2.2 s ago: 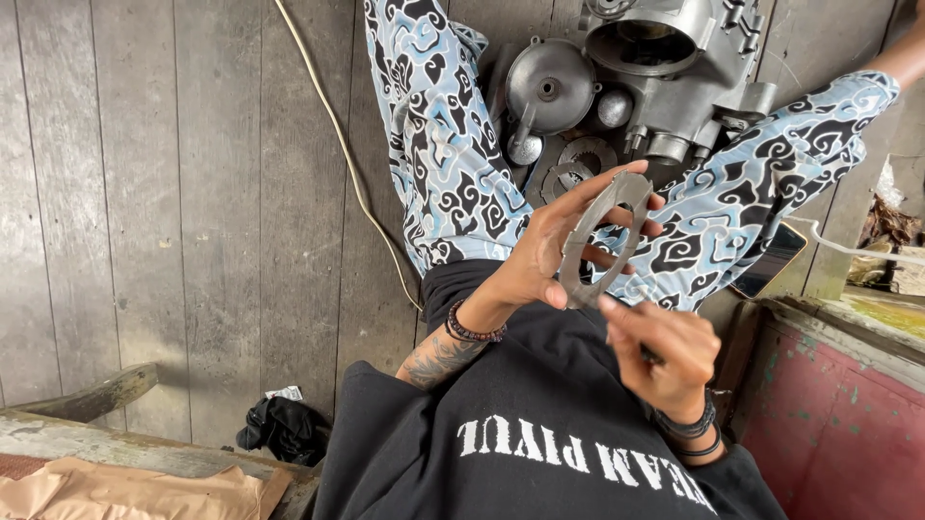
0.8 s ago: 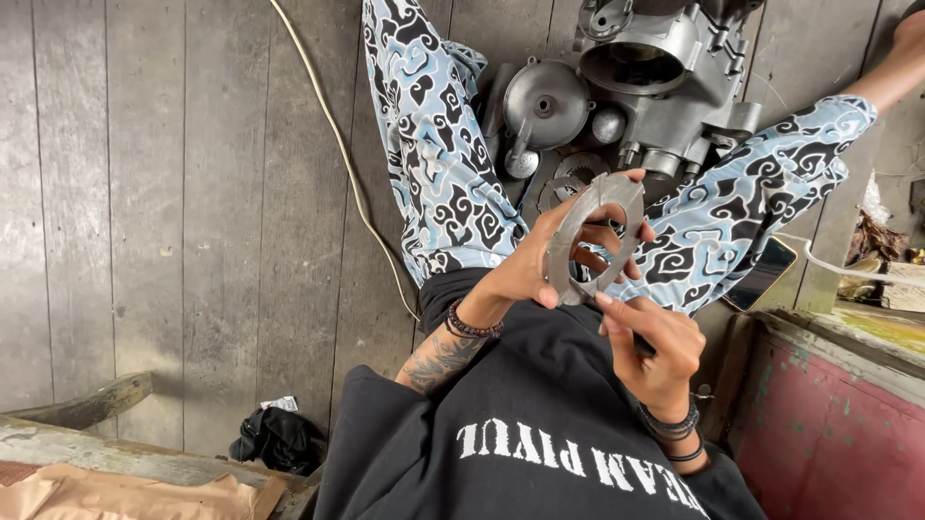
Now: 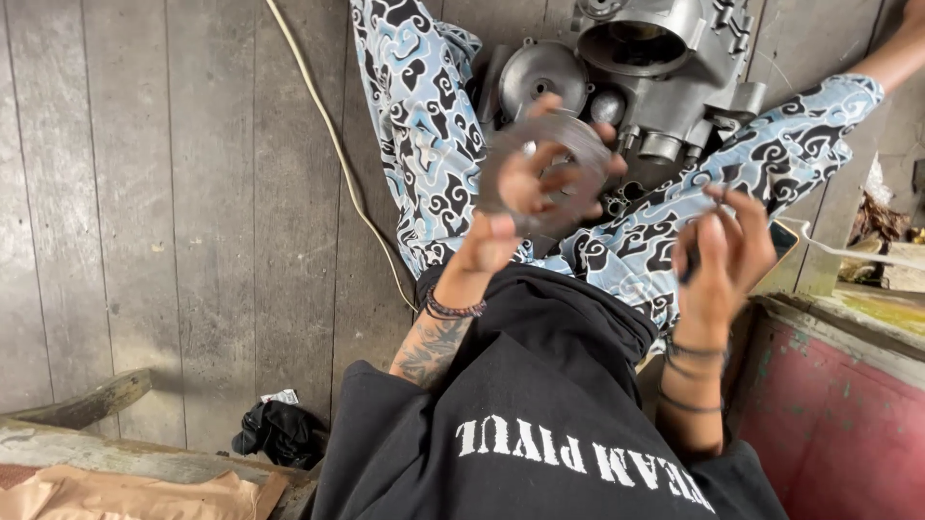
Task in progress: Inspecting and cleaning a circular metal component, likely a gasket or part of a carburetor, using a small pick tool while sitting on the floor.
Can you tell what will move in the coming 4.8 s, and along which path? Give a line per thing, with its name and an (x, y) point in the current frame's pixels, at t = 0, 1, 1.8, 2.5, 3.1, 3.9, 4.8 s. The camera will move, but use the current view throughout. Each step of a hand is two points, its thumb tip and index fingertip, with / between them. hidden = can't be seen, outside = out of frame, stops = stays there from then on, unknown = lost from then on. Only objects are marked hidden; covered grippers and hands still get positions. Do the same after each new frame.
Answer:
flat metal ring plate: (543, 176) (494, 193) (547, 183) (610, 196) (616, 201) (612, 196) (604, 194)
small metal pick tool: (691, 257) hidden hidden hidden (563, 176) stops
blue-handled wire brush: hidden hidden (575, 237) (622, 266) (633, 290) (627, 290) (645, 269)
smartphone: (781, 248) (781, 248) (781, 248) (781, 248) (780, 246) (765, 238) (778, 251)
left hand: (516, 224)/(562, 112) (412, 195)/(495, 120) (479, 209)/(547, 106) (626, 233)/(618, 137) (619, 226)/(625, 137) (619, 222)/(632, 130) (602, 211)/(604, 194)
right hand: (701, 215)/(704, 194) (510, 161)/(543, 145) (594, 276)/(581, 266) (580, 303)/(570, 319) (773, 238)/(811, 259) (706, 258)/(753, 257) (745, 233)/(768, 210)

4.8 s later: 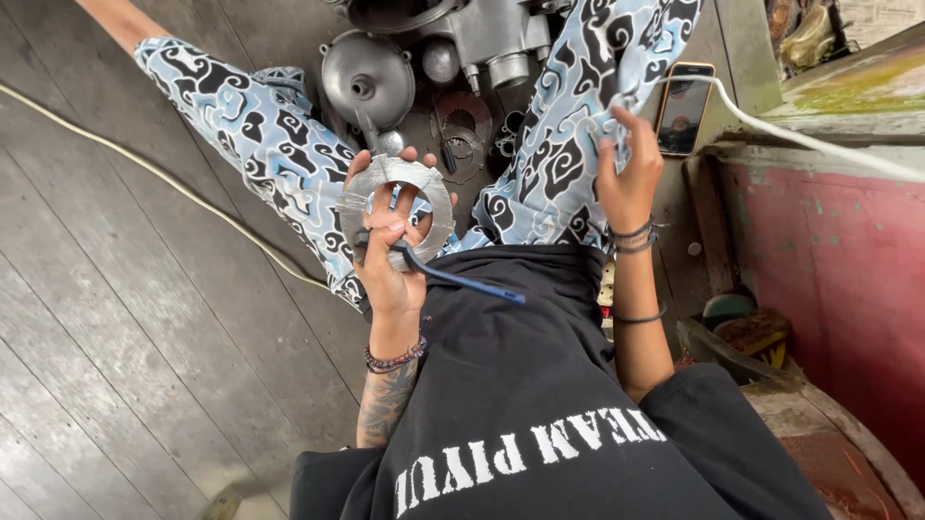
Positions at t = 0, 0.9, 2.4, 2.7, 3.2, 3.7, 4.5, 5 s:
flat metal ring plate: (395, 212) (269, 273) (286, 268) (289, 263) (295, 270) (284, 274) (283, 298) (244, 310)
small metal pick tool: (448, 156) (448, 156) (448, 156) (448, 156) (448, 156) (448, 156) (459, 160) (467, 163)
blue-handled wire brush: (438, 273) (298, 351) (274, 260) (274, 260) (274, 260) (274, 260) (274, 260) hidden
left hand: (403, 227)/(394, 213) (216, 326)/(234, 205) (222, 303)/(241, 217) (227, 298)/(249, 212) (227, 298)/(246, 215) (226, 310)/(244, 230) (214, 334)/(248, 244) (183, 384)/(185, 233)
right hand: (601, 144)/(606, 113) (442, 277)/(429, 282) unknown

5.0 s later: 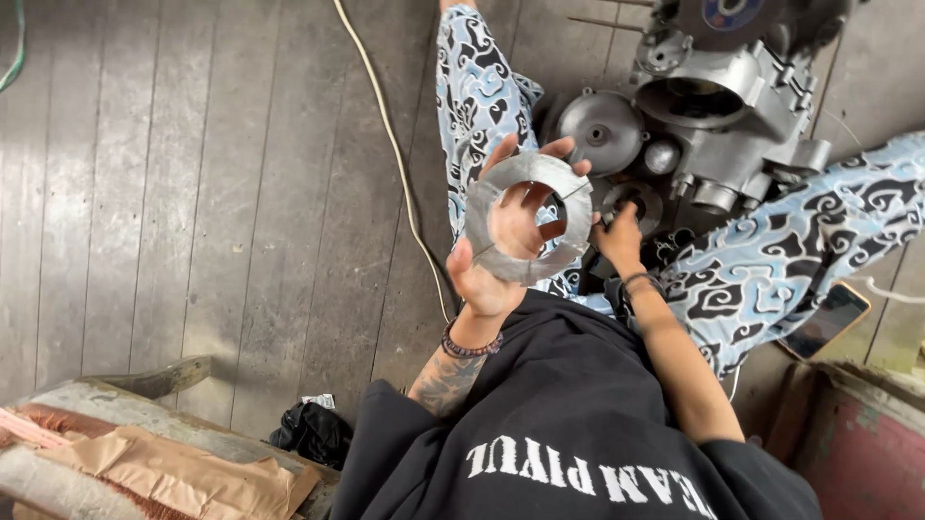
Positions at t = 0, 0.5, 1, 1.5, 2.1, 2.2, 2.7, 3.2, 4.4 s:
flat metal ring plate: (528, 217) (662, 197) (665, 235) (655, 238) (644, 235) (643, 231) (634, 234) (640, 239) (641, 238)
small metal pick tool: (608, 218) (676, 334) (642, 294) (632, 296) (617, 301) (613, 303) (609, 300) (616, 294) (607, 297)
left hand: (453, 239)/(518, 132) (571, 242)/(699, 107) (586, 275)/(703, 163) (583, 271)/(680, 164) (589, 276)/(683, 170) (584, 276)/(673, 169) (581, 284)/(656, 173) (584, 284)/(669, 174) (586, 274)/(676, 178)
right hand: (600, 217)/(617, 206) (680, 362)/(696, 335) (649, 349)/(653, 323) (643, 356)/(644, 334) (646, 355)/(647, 329) (641, 356)/(640, 333) (639, 355)/(640, 328) stops

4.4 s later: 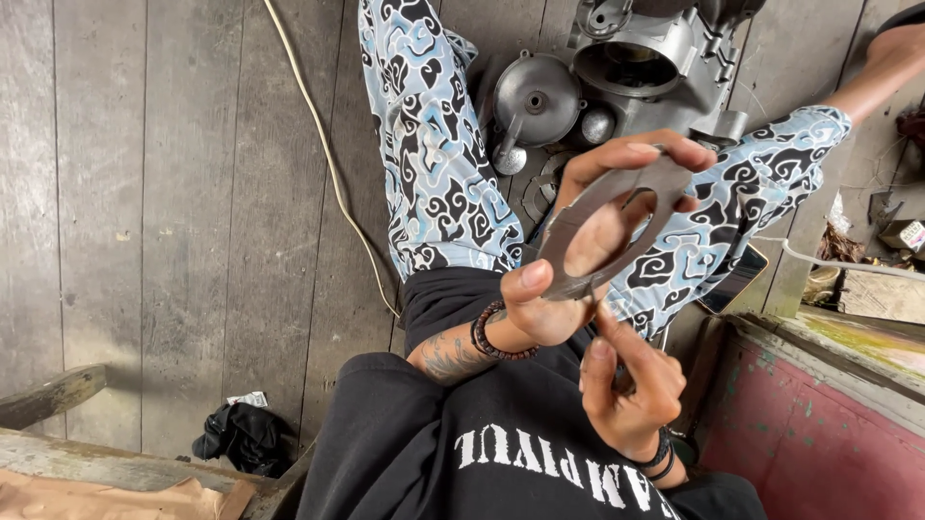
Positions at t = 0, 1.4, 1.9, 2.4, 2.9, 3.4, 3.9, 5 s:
flat metal ring plate: (611, 227) (604, 213) (610, 223) (609, 223) (606, 214) (612, 222) (609, 216) (648, 245)
left hand: (554, 267)/(648, 159) (542, 255)/(634, 142) (548, 259)/(641, 152) (546, 258)/(640, 149) (545, 254)/(637, 145) (549, 256)/(645, 151) (546, 256)/(639, 152) (588, 279)/(696, 179)

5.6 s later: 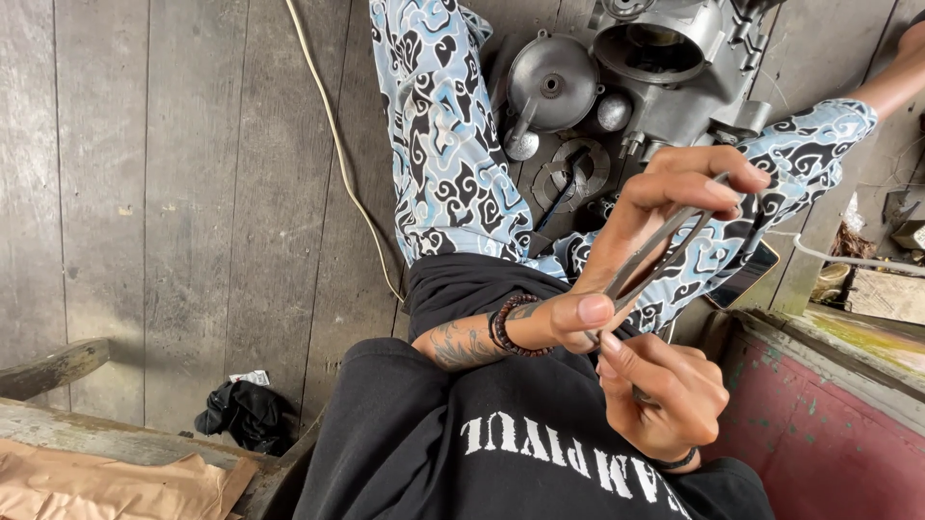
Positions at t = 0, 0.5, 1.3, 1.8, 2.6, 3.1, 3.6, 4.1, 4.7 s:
flat metal ring plate: (658, 257) (661, 251) (657, 248) (675, 251) (684, 204) (659, 188) (659, 208) (670, 221) (671, 221)
small metal pick tool: (598, 342) (609, 340) (612, 335) (689, 336) (656, 339) (669, 289) (632, 297) (630, 316) (641, 305)
left hand: (615, 303)/(726, 199) (608, 302)/(676, 253) (615, 293)/(721, 200) (623, 253)/(753, 188) (678, 266)/(769, 113) (625, 153)/(751, 104) (648, 181)/(769, 131) (671, 205)/(787, 162) (665, 206)/(780, 161)
right hand: (612, 344)/(610, 336) (615, 335)/(613, 326) (619, 326)/(618, 315) (661, 311)/(676, 289) (629, 327)/(661, 269) (672, 298)/(660, 240) (630, 296)/(633, 274) (627, 304)/(622, 290) (629, 304)/(623, 295)

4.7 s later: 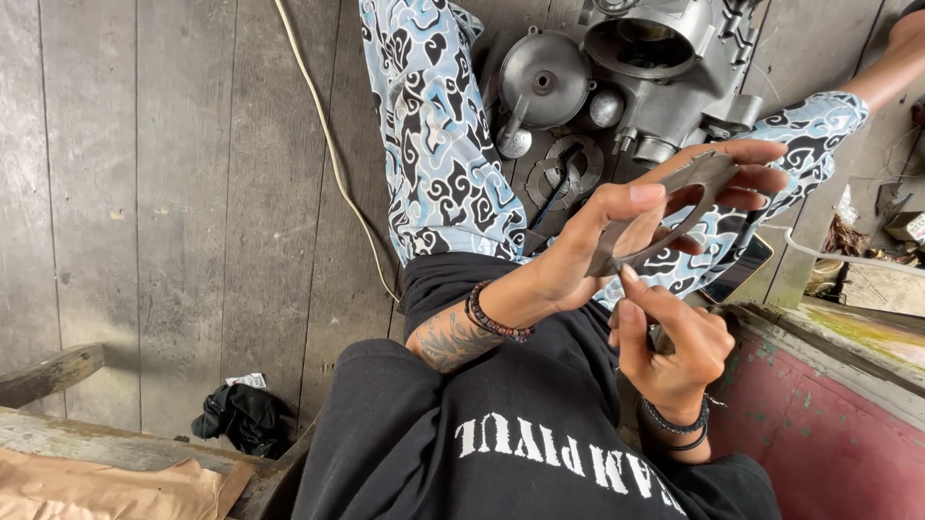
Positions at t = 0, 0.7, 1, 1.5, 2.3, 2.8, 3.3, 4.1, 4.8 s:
flat metal ring plate: (663, 215) (660, 213) (654, 212) (669, 221) (640, 182) (654, 196) (661, 207) (661, 206) (656, 212)
small metal pick tool: (636, 300) (619, 317) (707, 324) (676, 329) (660, 306) (652, 294) (624, 283) (612, 294) (628, 281)
left hand: (657, 201)/(772, 153) (656, 199)/(768, 150) (631, 181)/(759, 144) (652, 248)/(774, 127) (574, 147)/(746, 91) (626, 168)/(761, 121) (654, 203)/(771, 134) (648, 200)/(763, 128) (647, 214)/(769, 135)
right hand: (623, 300)/(618, 291) (609, 311)/(603, 294) (639, 287)/(675, 255) (600, 297)/(644, 263) (537, 337)/(527, 344) (648, 305)/(657, 280) (624, 296)/(623, 283) (623, 296)/(620, 285) (632, 293)/(631, 278)

